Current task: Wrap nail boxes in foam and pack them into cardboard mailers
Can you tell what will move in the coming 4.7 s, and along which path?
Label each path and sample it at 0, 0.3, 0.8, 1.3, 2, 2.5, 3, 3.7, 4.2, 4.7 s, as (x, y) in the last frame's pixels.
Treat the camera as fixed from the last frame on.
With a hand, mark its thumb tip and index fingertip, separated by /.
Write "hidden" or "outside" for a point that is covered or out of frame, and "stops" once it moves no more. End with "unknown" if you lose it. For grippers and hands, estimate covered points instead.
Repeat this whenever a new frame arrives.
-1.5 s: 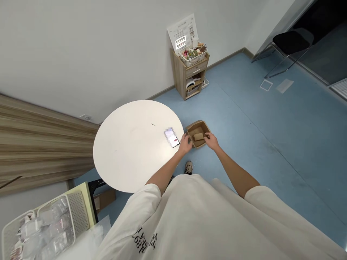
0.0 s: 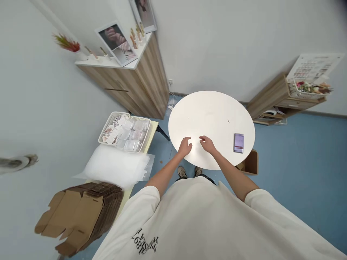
clear plastic nail box: hidden hidden hidden (136, 126) (135, 127) (135, 127) (147, 123) (201, 140) (209, 143) (209, 143)
left hand: (190, 143)/(191, 138) (176, 143)/(176, 137) (142, 140)/(144, 133) (133, 135)/(133, 130) (133, 133)/(133, 130) (134, 135)/(133, 130) (145, 130)/(143, 122) (198, 143)/(198, 141) (205, 147)/(206, 144) (206, 143)/(209, 137)
right hand: (201, 141)/(199, 138) (187, 138)/(184, 136) (151, 136)/(150, 132) (137, 131)/(138, 125) (136, 131)/(138, 126) (139, 126)/(140, 124) (152, 122)/(156, 120) (207, 140)/(206, 139) (215, 144)/(213, 141) (212, 149)/(212, 150)

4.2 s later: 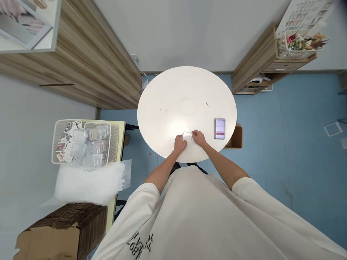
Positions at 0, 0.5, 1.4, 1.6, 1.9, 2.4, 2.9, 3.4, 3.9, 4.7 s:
left hand: (184, 142)/(185, 139) (184, 138)/(187, 130) (178, 140)/(178, 135) (179, 141)/(178, 135) (180, 140)/(179, 134) (181, 134)/(180, 131) (182, 132)/(181, 131) (183, 132)/(181, 130) (182, 133)/(181, 131) (182, 139)/(179, 131)
right hand: (194, 137)/(192, 134) (191, 145)/(191, 144) (188, 140)/(188, 136) (188, 142)/(187, 137) (189, 140)/(187, 136) (190, 134)/(188, 131) (190, 132)/(187, 132) (189, 132)/(186, 133) (191, 137)/(187, 135) (191, 129)/(188, 126)

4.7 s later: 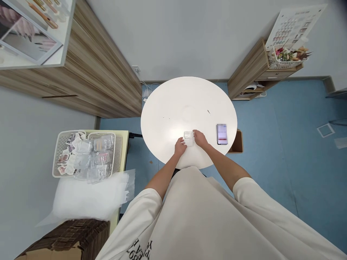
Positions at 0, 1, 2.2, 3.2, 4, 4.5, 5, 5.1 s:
card of dark press-on nails: hidden hidden hidden (71, 158) (68, 156) (65, 141) (148, 141) (158, 140)
left hand: (187, 146)/(183, 138) (185, 147)/(185, 141) (148, 152)/(148, 145) (72, 164)/(68, 157) (74, 161)/(65, 160) (72, 146)/(64, 143) (150, 143)/(148, 142) (159, 141)/(158, 142)
right hand: (195, 135)/(192, 132) (193, 146)/(191, 141) (160, 143)/(156, 141) (69, 157)/(66, 157) (72, 153)/(69, 152) (79, 142)/(82, 139) (151, 141)/(150, 139) (163, 141)/(162, 139)

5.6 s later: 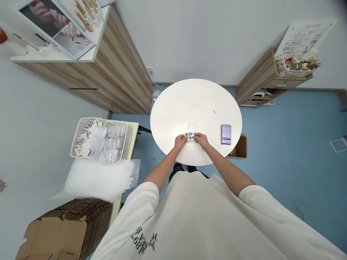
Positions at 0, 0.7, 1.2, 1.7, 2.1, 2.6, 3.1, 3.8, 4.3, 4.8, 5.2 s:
left hand: (188, 136)/(187, 138) (186, 141)/(187, 137) (188, 141)/(188, 136) (190, 140)/(188, 136) (188, 137)/(187, 133) (189, 130)/(189, 127) (189, 129)/(188, 125) (187, 133)/(188, 128) (187, 139)/(188, 134) (186, 146)/(191, 138) (188, 146)/(192, 138)
right hand: (193, 137)/(194, 135) (199, 139)/(200, 139) (198, 139)/(196, 138) (198, 139)/(196, 137) (199, 137)/(197, 134) (199, 131)/(198, 127) (198, 128)/(198, 125) (200, 127)/(197, 127) (198, 134)/(197, 133) (197, 143)/(195, 137) (197, 145)/(195, 137)

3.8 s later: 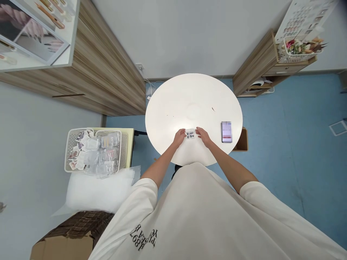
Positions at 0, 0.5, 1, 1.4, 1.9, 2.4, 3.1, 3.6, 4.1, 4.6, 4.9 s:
clear plastic nail box: (190, 134) (190, 135) (190, 134) (189, 134) (186, 134) (169, 133) (163, 132) stops
card of dark press-on nails: (190, 135) (190, 135) (190, 134) (189, 134) (186, 134) (168, 134) (163, 132) stops
left hand: (186, 135)/(186, 130) (186, 141)/(186, 135) (186, 149)/(190, 140) (187, 149)/(191, 140) (182, 149)/(186, 140) (165, 148)/(168, 138) (160, 149)/(162, 138) (165, 156)/(166, 145) (177, 173)/(177, 162) (147, 189)/(144, 179) (128, 202)/(123, 192)
right hand: (198, 128)/(196, 128) (197, 136)/(196, 134) (197, 145)/(194, 138) (197, 147)/(194, 138) (192, 147)/(189, 138) (174, 146)/(172, 138) (169, 147)/(167, 136) (179, 155)/(177, 144) (192, 167)/(189, 158) (162, 179)/(159, 172) (142, 193)/(140, 186)

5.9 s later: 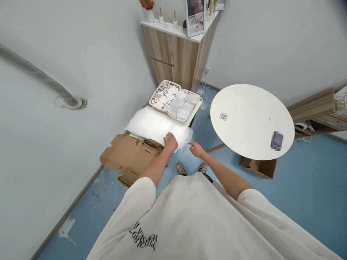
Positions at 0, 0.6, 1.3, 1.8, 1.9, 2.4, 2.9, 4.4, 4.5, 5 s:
clear plastic nail box: (223, 116) (223, 116) (223, 116) (223, 116) (223, 116) (223, 116) (223, 116) (234, 119) (239, 122) (247, 127)
card of dark press-on nails: (223, 116) (223, 116) (223, 116) (223, 116) (223, 116) (223, 116) (223, 116) (235, 120) (240, 122) (248, 127)
white foam sheet: (164, 129) (180, 134) (218, 135) (232, 134) (233, 134) (234, 136) stops
left hand: (176, 141)/(172, 132) (198, 152)/(199, 142) (227, 146)/(226, 140) (240, 146)/(238, 141) (241, 146)/(239, 141) (242, 143)/(239, 139) (240, 138)/(239, 136) (233, 121)/(235, 118) (238, 123)/(240, 120) (246, 128)/(250, 125)
right hand: (190, 147)/(187, 143) (198, 133)/(196, 131) (238, 136)/(238, 130) unknown

